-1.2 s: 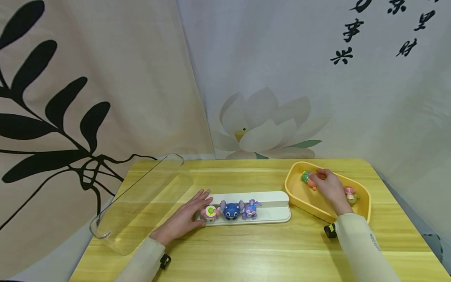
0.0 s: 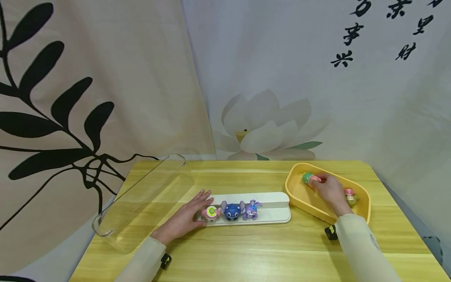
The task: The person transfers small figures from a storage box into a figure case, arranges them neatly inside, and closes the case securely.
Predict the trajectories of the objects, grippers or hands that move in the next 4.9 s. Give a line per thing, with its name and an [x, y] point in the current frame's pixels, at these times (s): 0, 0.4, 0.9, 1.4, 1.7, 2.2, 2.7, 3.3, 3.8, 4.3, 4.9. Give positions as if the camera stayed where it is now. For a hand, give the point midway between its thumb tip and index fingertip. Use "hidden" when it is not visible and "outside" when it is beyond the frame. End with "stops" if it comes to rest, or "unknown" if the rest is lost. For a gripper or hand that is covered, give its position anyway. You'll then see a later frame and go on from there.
pink figure with green base: [311, 179] [312, 177] [310, 180] [301, 188] [291, 197] [279, 207] [272, 211] [269, 210] [269, 213] [269, 213] [273, 208]
right hand: [308, 179] [310, 174] [309, 178] [300, 188] [289, 198] [275, 207] [267, 210] [262, 210] [262, 213] [261, 213] [264, 208]

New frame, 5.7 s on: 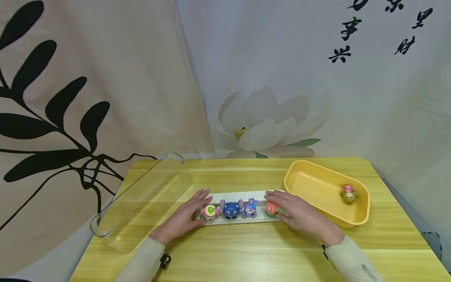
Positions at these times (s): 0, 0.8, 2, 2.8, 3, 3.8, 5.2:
pink and olive figure: [348, 193] [348, 193] [348, 193] hidden hidden hidden [333, 190]
right hand: [268, 206] [263, 208] [277, 196] [321, 185] [323, 184] [331, 184] [327, 189]

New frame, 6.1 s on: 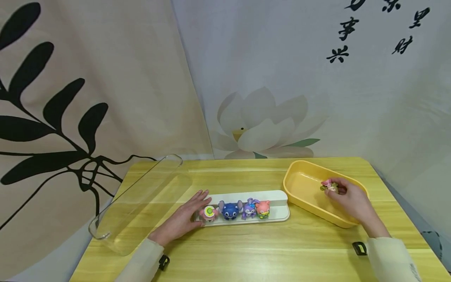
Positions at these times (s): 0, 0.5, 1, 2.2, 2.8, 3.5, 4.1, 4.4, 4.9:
pink and olive figure: [331, 186] [322, 188] [311, 194] [290, 202] [286, 206] [279, 210] stops
right hand: [320, 186] [313, 187] [302, 192] [284, 202] [279, 205] [275, 209] [271, 209] [271, 208] [277, 204]

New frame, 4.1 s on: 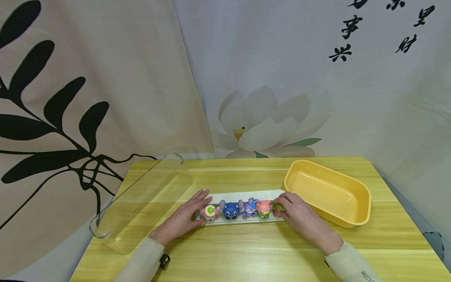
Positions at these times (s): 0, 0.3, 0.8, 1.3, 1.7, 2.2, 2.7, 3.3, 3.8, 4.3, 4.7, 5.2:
clear plastic case cover: [141, 203] [141, 203] [141, 203] [141, 203] [141, 203] [141, 203] [141, 203] [143, 201] [144, 198] [150, 182] [169, 176] [192, 181]
right hand: [272, 208] [271, 208] [278, 203] [287, 194] [285, 192] [282, 191] [274, 190] [245, 190] [227, 182] [221, 170] [231, 162] [242, 167]

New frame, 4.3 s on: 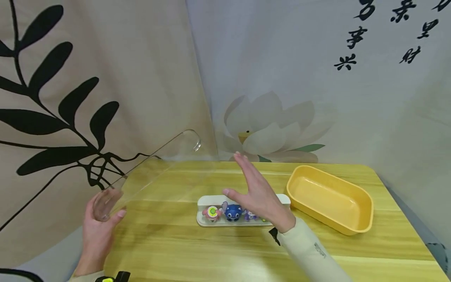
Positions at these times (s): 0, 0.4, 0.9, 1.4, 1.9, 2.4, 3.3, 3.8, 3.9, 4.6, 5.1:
clear plastic case cover: [155, 181] [174, 176] [196, 181] [215, 180] [227, 183] [239, 189] [244, 197] stops
left hand: [114, 199] [129, 190] [150, 187] [165, 182] [178, 182] [190, 186] [199, 191] [202, 191] stops
right hand: [225, 172] [235, 164] [246, 169] [264, 172] [276, 178] [285, 183] [289, 194] [289, 194] [288, 194] [286, 193] [284, 196]

